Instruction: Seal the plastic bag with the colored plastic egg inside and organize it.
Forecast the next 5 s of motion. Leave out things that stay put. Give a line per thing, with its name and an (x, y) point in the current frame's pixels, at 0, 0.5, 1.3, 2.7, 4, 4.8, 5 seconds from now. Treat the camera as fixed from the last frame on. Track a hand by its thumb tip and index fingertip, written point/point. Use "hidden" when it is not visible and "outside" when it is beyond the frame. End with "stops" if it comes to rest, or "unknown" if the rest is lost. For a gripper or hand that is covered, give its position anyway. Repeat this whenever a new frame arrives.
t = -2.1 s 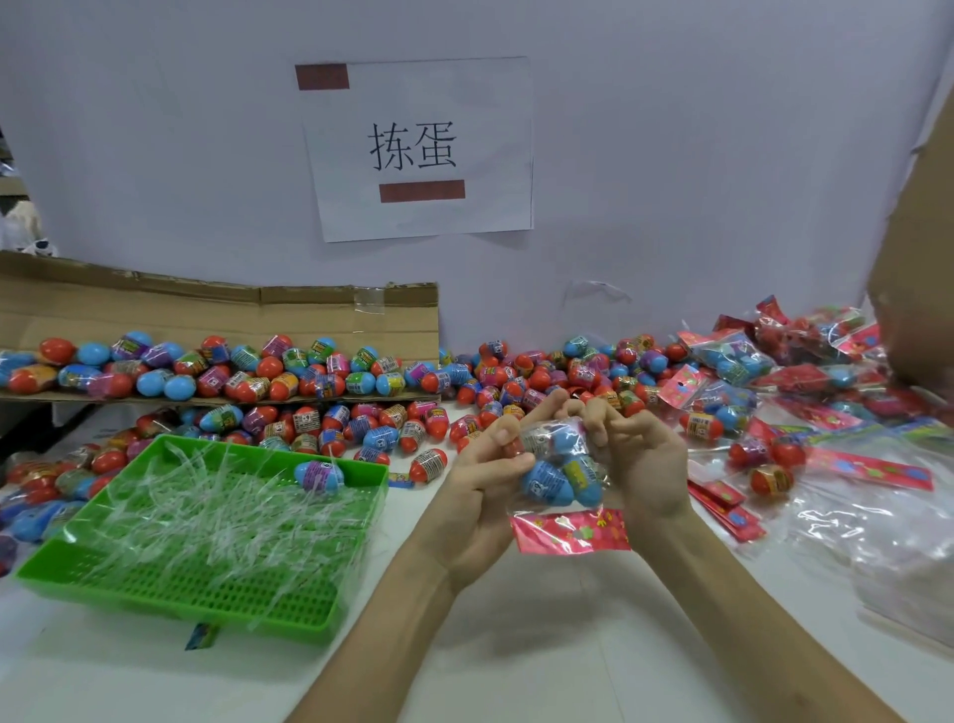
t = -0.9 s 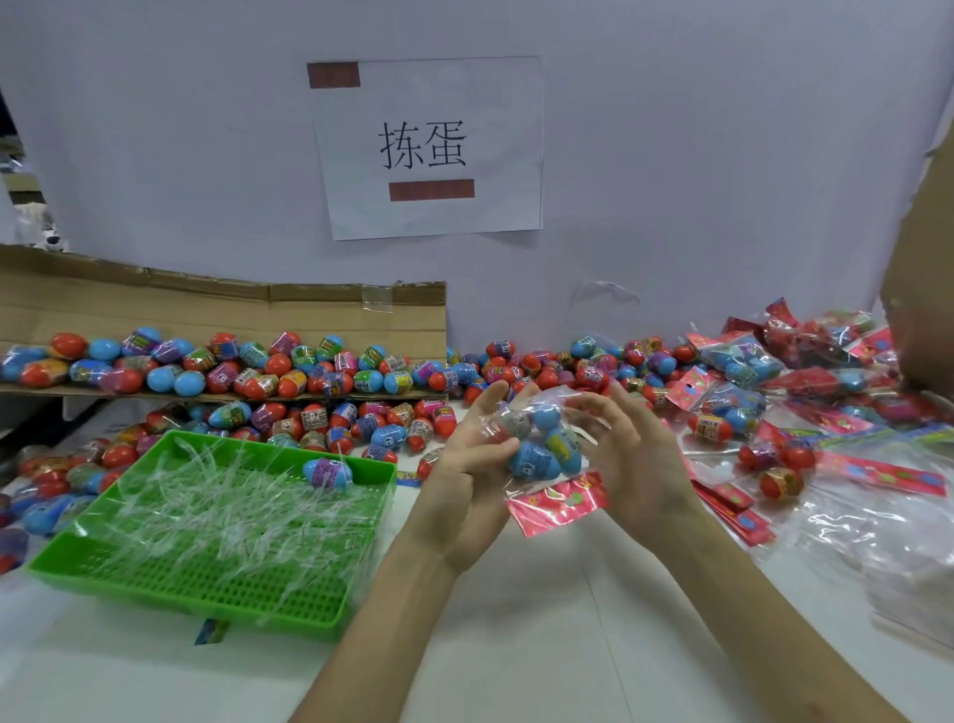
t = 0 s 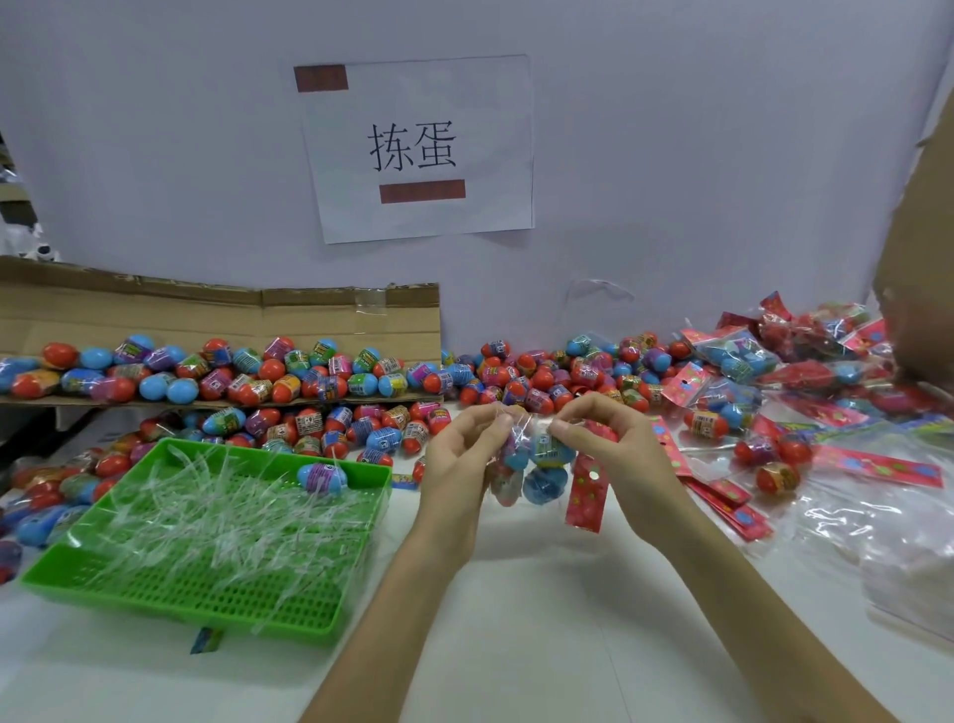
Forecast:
clear bag of blue eggs with red header: (543, 467) (540, 473) (536, 482) (556, 509) (560, 447) (556, 461) (576, 474)
left hand: (505, 419)/(514, 414) (514, 409)/(513, 412) (515, 432)/(524, 433) (554, 474)/(544, 421) (525, 422)/(536, 418) (527, 421)/(528, 416) (477, 421)/(493, 427)
right hand: (548, 421)/(555, 429) (551, 422)/(556, 424) (541, 431)/(546, 430) (535, 451)/(552, 472) (592, 391)/(560, 390) (585, 388)/(561, 397) (592, 414)/(583, 428)

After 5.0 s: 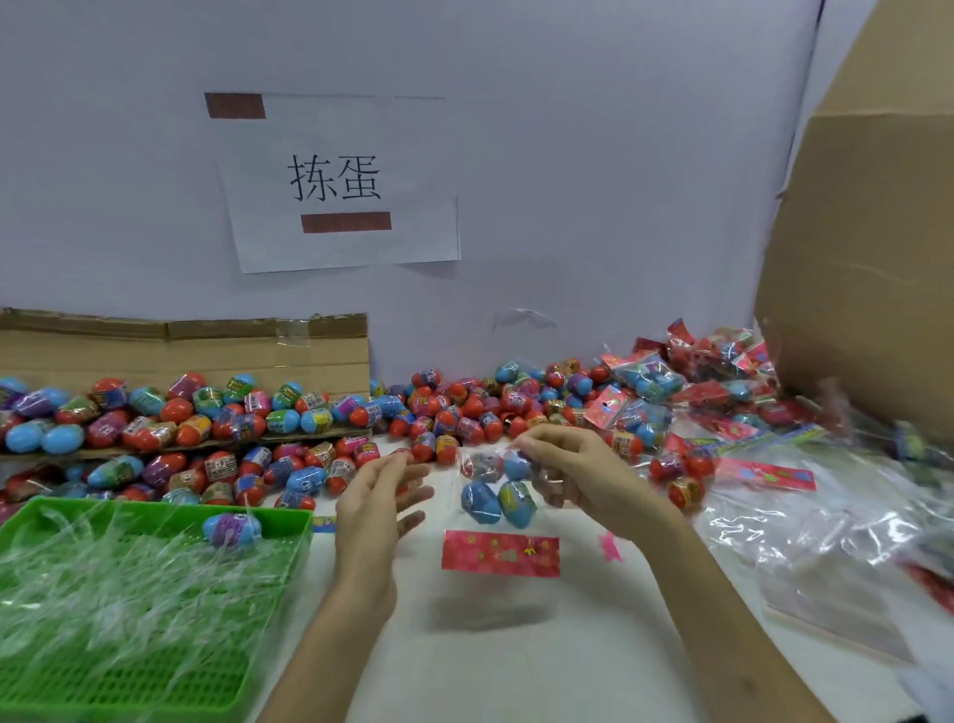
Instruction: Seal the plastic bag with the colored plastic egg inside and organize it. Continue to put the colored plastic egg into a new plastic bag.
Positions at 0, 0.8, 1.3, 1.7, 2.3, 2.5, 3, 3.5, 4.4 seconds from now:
clear bag of blue eggs with red header: (502, 504) (746, 306) stops
clear plastic bag with red header: hidden (527, 474) (523, 475) (529, 475) (511, 490) (515, 486) (445, 456) (442, 469) (436, 470)
left hand: (404, 455)/(421, 460) (417, 470)/(435, 468) (504, 537)/(506, 494) (496, 537)/(501, 496) (476, 510)/(481, 513) (456, 488)/(471, 496) (441, 490)/(441, 483) (441, 474)/(448, 487) (464, 477)/(468, 502)
right hand: (517, 442)/(510, 457) (570, 442)/(567, 429) (552, 474)/(556, 459) (572, 442)/(561, 442) (604, 412)/(583, 402) (582, 411)/(564, 406) (481, 476)/(481, 427) (478, 459)/(470, 430) (469, 474)/(446, 449)

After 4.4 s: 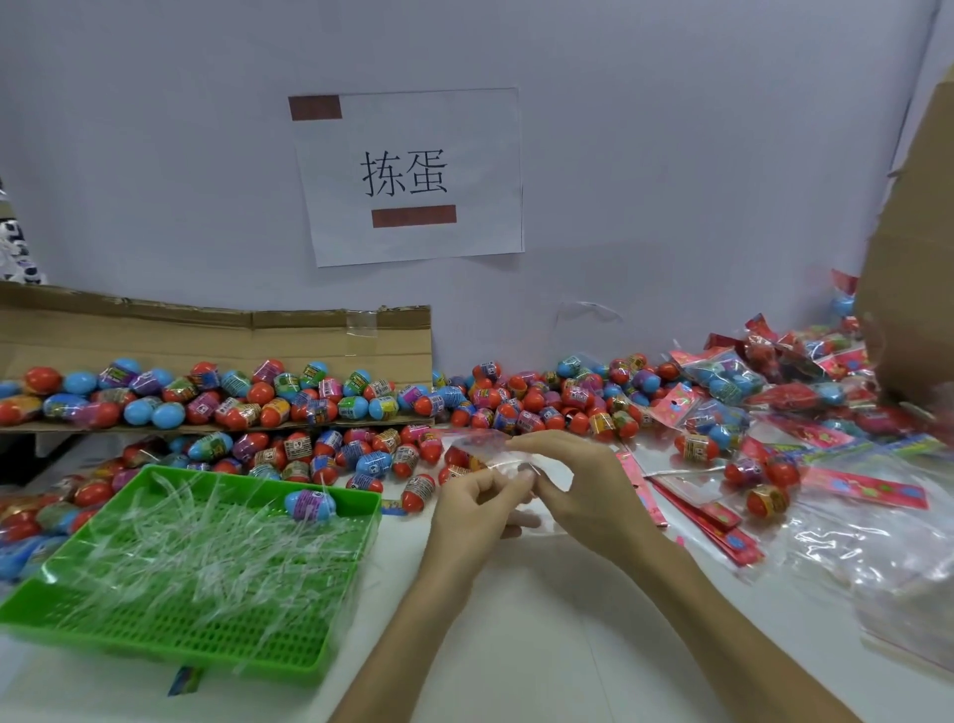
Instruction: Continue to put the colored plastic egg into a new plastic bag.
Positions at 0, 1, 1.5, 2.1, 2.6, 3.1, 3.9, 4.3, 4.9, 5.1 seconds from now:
clear plastic bag with red header: (499, 462) (429, 466) (430, 468) (425, 468) (413, 460) (416, 452) (424, 450) (422, 458) (410, 453) (414, 451)
handful of red plastic eggs: hidden hidden hidden hidden (539, 415) (527, 468) (520, 471) (522, 467) (498, 454) (492, 455)
left hand: (527, 470)/(531, 495) (428, 442)/(448, 423) (427, 440)/(442, 424) (424, 442)/(437, 424) (414, 437)/(432, 418) (418, 432)/(429, 411) (471, 446)/(485, 430) (472, 449)/(472, 427) (465, 442)/(455, 419) (475, 449)/(471, 436)
right hand: (531, 468)/(509, 442) (507, 419)/(528, 374) (473, 438)/(480, 397) (481, 415)/(470, 384) (529, 398)/(508, 382) (503, 449)/(491, 431) (497, 457)/(499, 452) (495, 454)/(504, 425) (494, 469)/(504, 435) (500, 464)/(493, 434)

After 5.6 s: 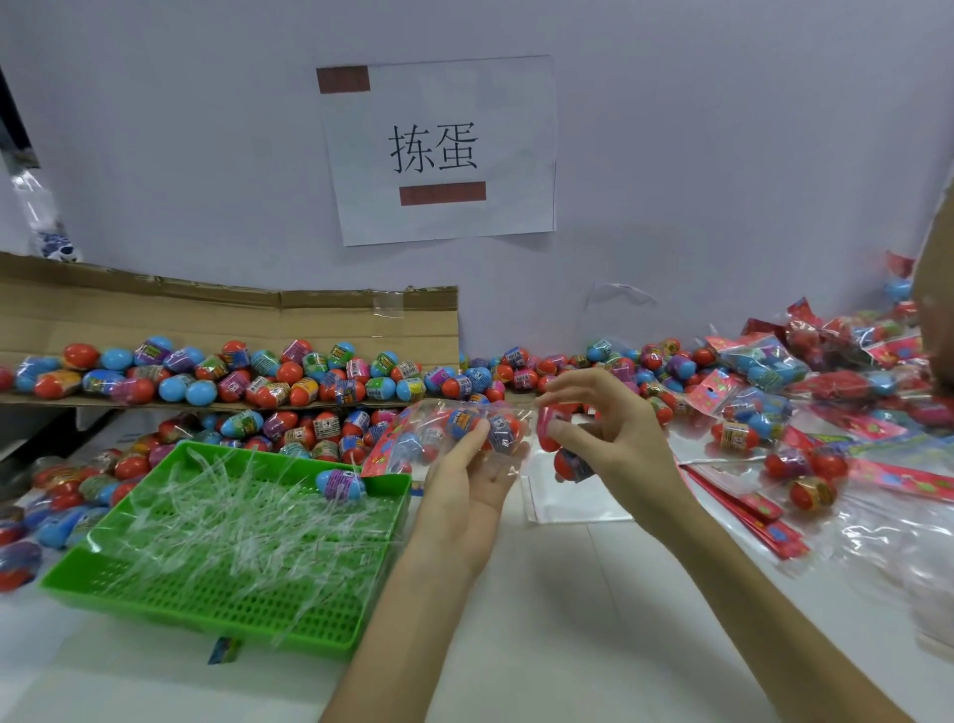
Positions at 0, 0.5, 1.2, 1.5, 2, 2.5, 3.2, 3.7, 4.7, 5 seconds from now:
clear plastic bag with red header: (444, 440) (447, 438) (449, 442) (429, 443) (443, 433) (440, 429) (453, 428) (479, 434) (541, 456) (539, 464)
handful of red plastic eggs: (517, 437) (504, 440) (497, 442) (482, 449) (467, 430) (460, 426) (463, 425) (480, 429) (538, 458) (536, 473)
left hand: (492, 425)/(501, 418) (498, 418)/(520, 411) (505, 424)/(529, 425) (471, 415)/(502, 413) (494, 419)/(521, 410) (492, 415)/(524, 407) (507, 427)/(525, 414) (537, 438)/(559, 433) (534, 432)/(523, 420) (534, 438)/(528, 436)
right hand: (544, 424)/(549, 390) (516, 438)/(524, 427) (513, 441)/(529, 431) (516, 454)/(488, 432) (508, 443)/(506, 428) (509, 451)/(485, 438) (536, 415)/(557, 410) (536, 429)/(544, 436) (552, 406)/(561, 391) (548, 434)/(555, 439)

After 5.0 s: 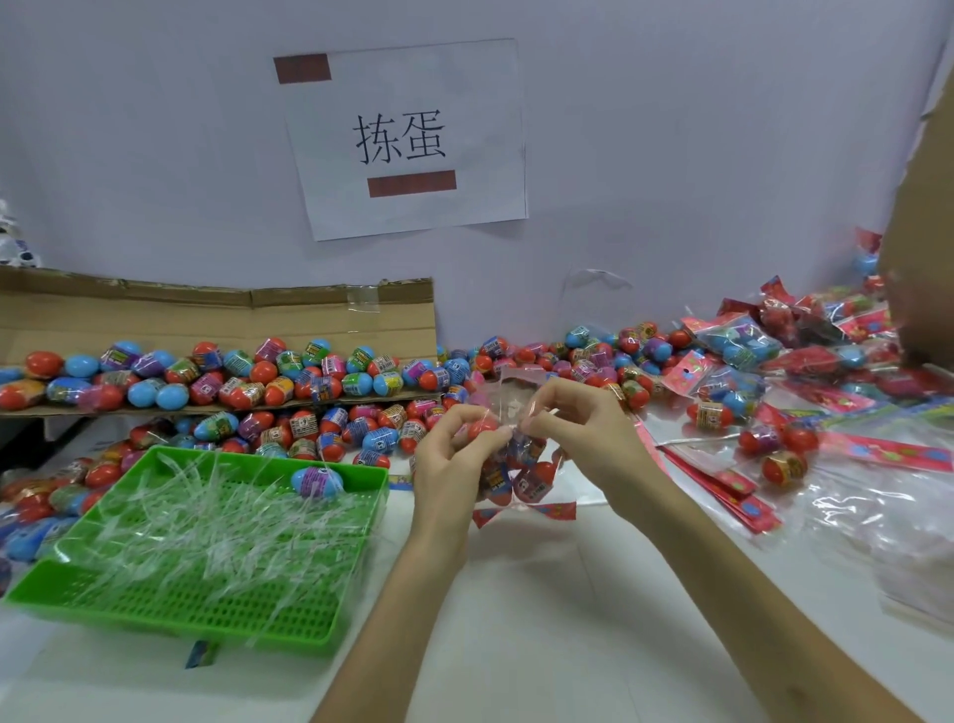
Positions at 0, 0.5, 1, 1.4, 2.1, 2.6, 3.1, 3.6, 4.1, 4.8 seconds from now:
clear plastic bag with red header: (514, 452) (506, 447) (483, 440) (476, 440) (465, 439) (457, 425) (447, 432) (456, 449) (490, 456) (488, 455)
handful of red plastic eggs: (511, 461) (503, 454) (483, 447) (476, 446) (462, 435) (451, 423) (444, 426) (452, 439) (490, 464) (488, 467)
left hand: (508, 426)/(502, 424) (472, 397)/(489, 397) (442, 391)/(454, 392) (403, 400)/(433, 393) (391, 398)/(412, 393) (376, 402)/(399, 394) (370, 405)/(395, 395) (380, 391)/(415, 390) (434, 388)/(464, 393) (422, 403)/(451, 405)
right hand: (523, 422)/(528, 427) (517, 397)/(514, 407) (514, 403)/(511, 413) (508, 406)/(506, 414) (496, 488)/(506, 498) (450, 492)/(456, 479) (480, 508)/(480, 494) (507, 457)/(519, 466) (506, 417)/(513, 422) (513, 406)/(520, 414)

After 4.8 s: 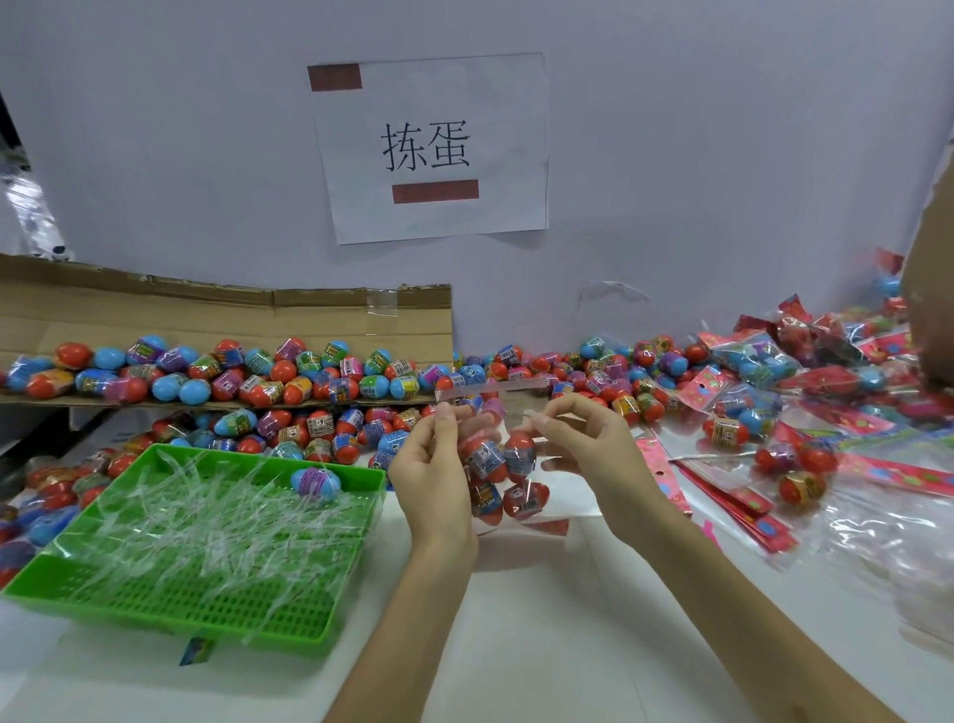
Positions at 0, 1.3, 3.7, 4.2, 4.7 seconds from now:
clear plastic bag with red header: (504, 462) (549, 499) hidden (513, 487) (536, 473)
handful of red plastic eggs: (504, 474) (549, 503) hidden (513, 485) (536, 476)
left hand: (440, 408)/(469, 410) (523, 424)/(543, 408) unknown
right hand: (530, 414)/(537, 423) (535, 414)/(531, 403) (233, 448)/(200, 443) (561, 414)/(554, 398) (548, 423)/(528, 423)

